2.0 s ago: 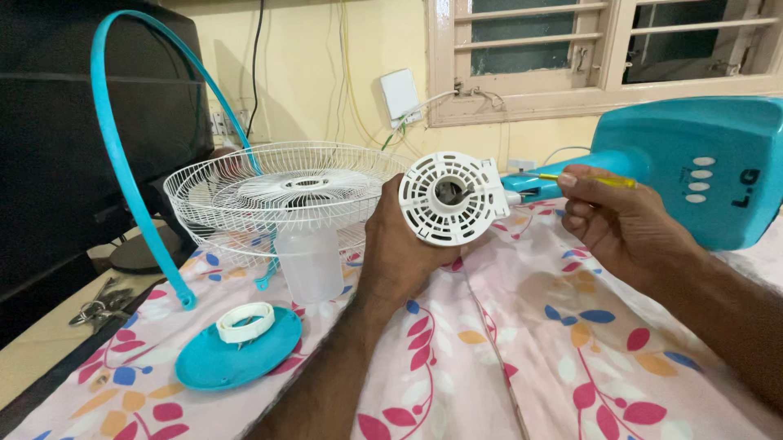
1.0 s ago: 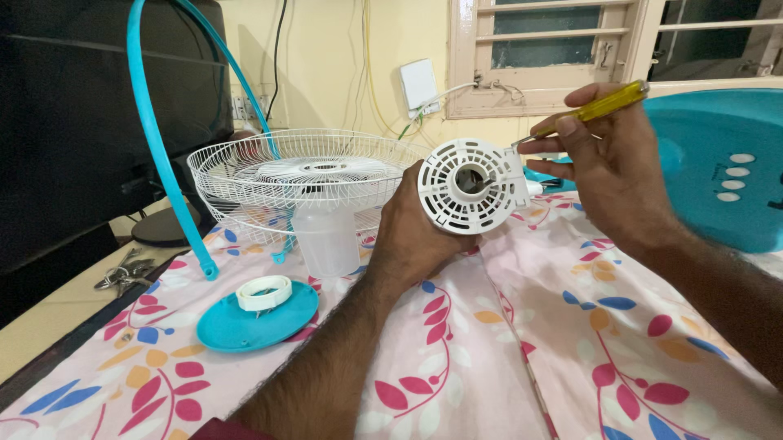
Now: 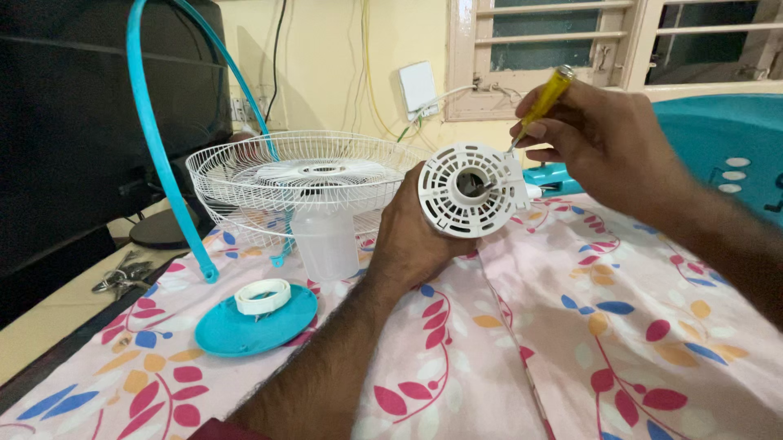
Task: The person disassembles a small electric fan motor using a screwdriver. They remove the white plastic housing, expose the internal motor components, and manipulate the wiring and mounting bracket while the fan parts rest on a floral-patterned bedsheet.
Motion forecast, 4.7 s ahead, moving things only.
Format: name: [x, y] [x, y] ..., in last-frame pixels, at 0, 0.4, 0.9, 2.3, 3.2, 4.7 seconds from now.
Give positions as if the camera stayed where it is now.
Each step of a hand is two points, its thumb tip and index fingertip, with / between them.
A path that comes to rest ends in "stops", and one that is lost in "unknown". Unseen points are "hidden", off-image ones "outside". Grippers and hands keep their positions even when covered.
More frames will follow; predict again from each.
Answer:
yellow screwdriver: [542, 104] [539, 81] [528, 96] [600, 218] [597, 222] [618, 142]
teal fan stand with motor: [710, 153] [672, 179] [679, 189] [674, 161] [674, 162] [717, 149]
right hand: [537, 124]/[524, 114] [538, 100]/[520, 100] [530, 114]/[509, 105] [566, 223]/[572, 211] [563, 230]/[565, 215] [586, 141]/[569, 152]

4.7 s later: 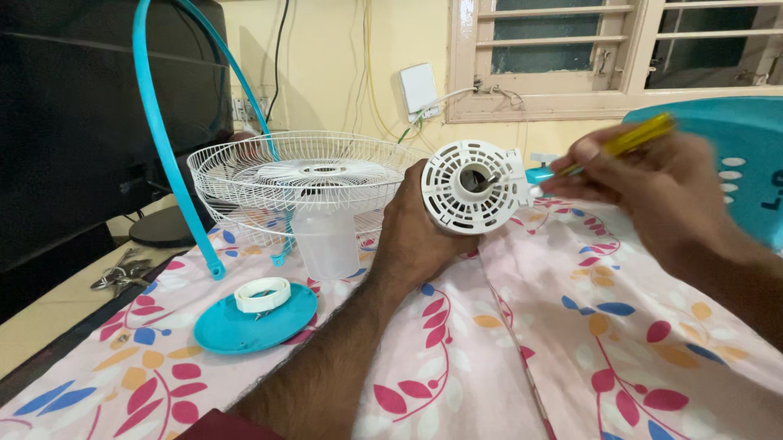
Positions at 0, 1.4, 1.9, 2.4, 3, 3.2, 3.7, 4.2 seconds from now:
yellow screwdriver: [618, 145] [425, 110] [405, 118] [407, 100] [474, 117] [489, 147] [524, 157] [584, 213]
round white vented motor cover: [472, 186] [474, 192] [485, 200] [491, 198] [475, 198] [473, 198] [475, 192] [479, 184]
teal fan stand with motor: [716, 153] [674, 128] [655, 175] [664, 189] [680, 151] [675, 163] [675, 164] [670, 159]
left hand: [484, 238]/[445, 168] [482, 240]/[453, 166] [490, 248]/[462, 169] [485, 251]/[468, 170] [483, 241]/[453, 174] [481, 243]/[438, 173] [489, 237]/[430, 164] [486, 232]/[437, 161]
right hand: [586, 143]/[569, 155] [412, 111]/[422, 132] [400, 131]/[412, 144] [418, 131]/[420, 128] [458, 145]/[457, 135] [475, 160]/[466, 140] [505, 174]/[488, 154] [548, 228]/[542, 208]

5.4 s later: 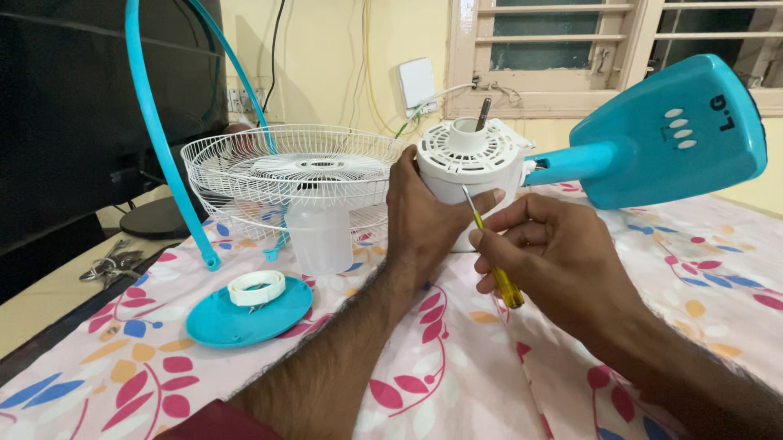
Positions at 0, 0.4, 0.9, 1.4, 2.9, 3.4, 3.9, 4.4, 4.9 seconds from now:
yellow screwdriver: [493, 254] [489, 247] [482, 244] [484, 248] [479, 217] [473, 187] [468, 187] [474, 166] [510, 154]
round white vented motor cover: [469, 148] [476, 149] [478, 151] [478, 150] [485, 148] [481, 145] [475, 143] stops
teal fan stand with motor: [642, 144] [645, 145] [647, 147] [647, 144] [637, 143] [631, 143] [627, 140] [645, 123] [635, 159]
left hand: [500, 198]/[421, 144] [497, 201]/[433, 148] [501, 205]/[443, 145] [505, 204]/[448, 147] [488, 201]/[446, 162] [480, 192]/[438, 160] [491, 206]/[433, 166] [506, 207]/[440, 162] [507, 211]/[441, 158]
right hand: [478, 234]/[488, 237] [471, 225]/[482, 226] [468, 232]/[478, 229] [469, 237]/[475, 233] [473, 226]/[484, 219] [472, 201]/[488, 203] [467, 205]/[478, 204] [474, 170]/[496, 187] [494, 156]/[525, 158]

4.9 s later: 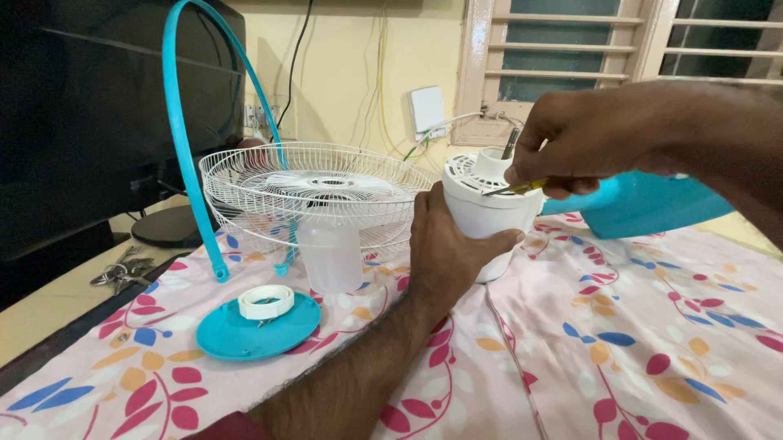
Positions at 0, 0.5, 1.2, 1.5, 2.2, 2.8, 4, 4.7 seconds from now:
yellow screwdriver: [522, 186] [526, 185] [551, 169] [547, 238] [514, 241] [507, 239] [533, 236] hidden
round white vented motor cover: [487, 175] [505, 189] [513, 188] [511, 185] [503, 184] [501, 182] [497, 182] [508, 193]
teal fan stand with motor: [642, 198] [652, 192] [660, 219] [662, 183] [653, 188] [650, 184] [642, 182] [649, 191]
left hand: [516, 240]/[454, 186] [524, 254]/[466, 182] [539, 247]/[480, 168] [531, 243]/[483, 176] [519, 239]/[476, 177] [510, 242]/[472, 177] [522, 229]/[468, 178] [537, 251]/[478, 176]
right hand: [507, 187]/[536, 191] [515, 187]/[549, 186] [584, 169]/[577, 165] [554, 254]/[564, 250] [512, 252]/[525, 257] [508, 251]/[516, 261] [516, 232]/[524, 236] [509, 213]/[517, 201]

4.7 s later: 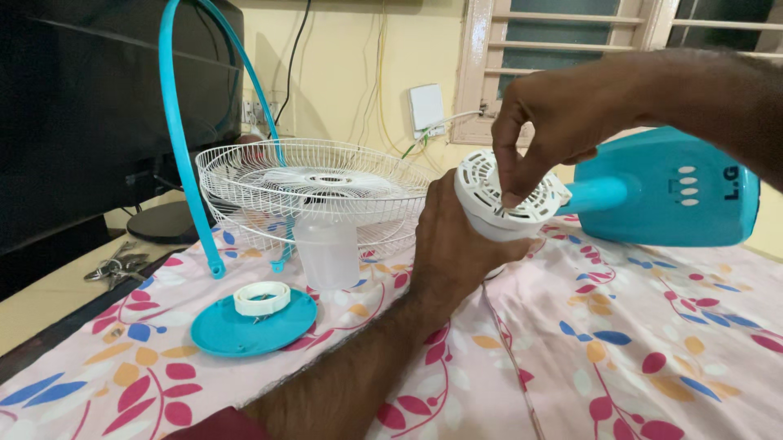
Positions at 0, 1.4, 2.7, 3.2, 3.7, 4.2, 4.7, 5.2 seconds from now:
yellow screwdriver: hidden [570, 218] [405, 142] [608, 272] [571, 295] [582, 315] stops
round white vented motor cover: [508, 188] [493, 210] [319, 184] [343, 191] stops
white plastic motor housing: [494, 226] [454, 224] [477, 229] [482, 206] [481, 208] [481, 207] [504, 206] [476, 247]
teal fan stand with motor: [648, 187] [661, 204] [654, 197] [656, 200] [656, 201] [662, 196] [706, 153] [683, 194]
left hand: [536, 247]/[478, 171] [495, 261]/[472, 173] [487, 264]/[452, 185] [492, 264]/[444, 164] [488, 265]/[445, 165] [492, 263]/[442, 167] [504, 269]/[463, 172] [425, 237]/[425, 225]
right hand: [509, 208]/[516, 196] [544, 223]/[545, 215] [396, 155]/[392, 144] [579, 262]/[583, 272] [559, 309]/[557, 296] [573, 178]/[543, 220] [620, 154]/[607, 171] [589, 180]/[579, 200]

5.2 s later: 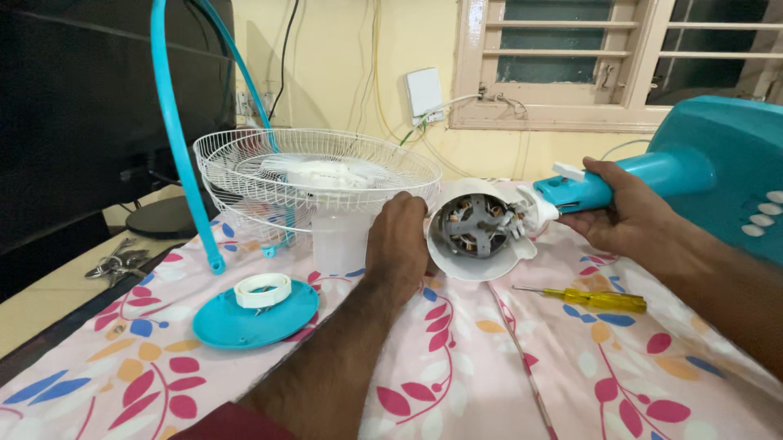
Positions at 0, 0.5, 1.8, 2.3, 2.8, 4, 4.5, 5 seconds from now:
white plastic motor housing: [475, 232] [503, 222] [512, 226] [517, 192] [498, 196] [495, 206] [470, 199] [480, 183]
teal fan stand with motor: [685, 171] [701, 173] [690, 169] [700, 168] [698, 167] [687, 161] [714, 153] [719, 168]
left hand: [423, 223]/[422, 211] [423, 229]/[415, 215] [487, 217]/[470, 195] [465, 166]/[496, 215] [488, 170]/[504, 200] [505, 186]/[500, 207] [476, 176]/[470, 206] [469, 165]/[481, 191]
right hand: [588, 160]/[578, 180] [607, 165]/[599, 192] [558, 187]/[552, 199] [574, 165]/[585, 171] [580, 158]/[580, 169] [572, 163]/[578, 174] [596, 155]/[596, 163] [660, 138]/[642, 138]

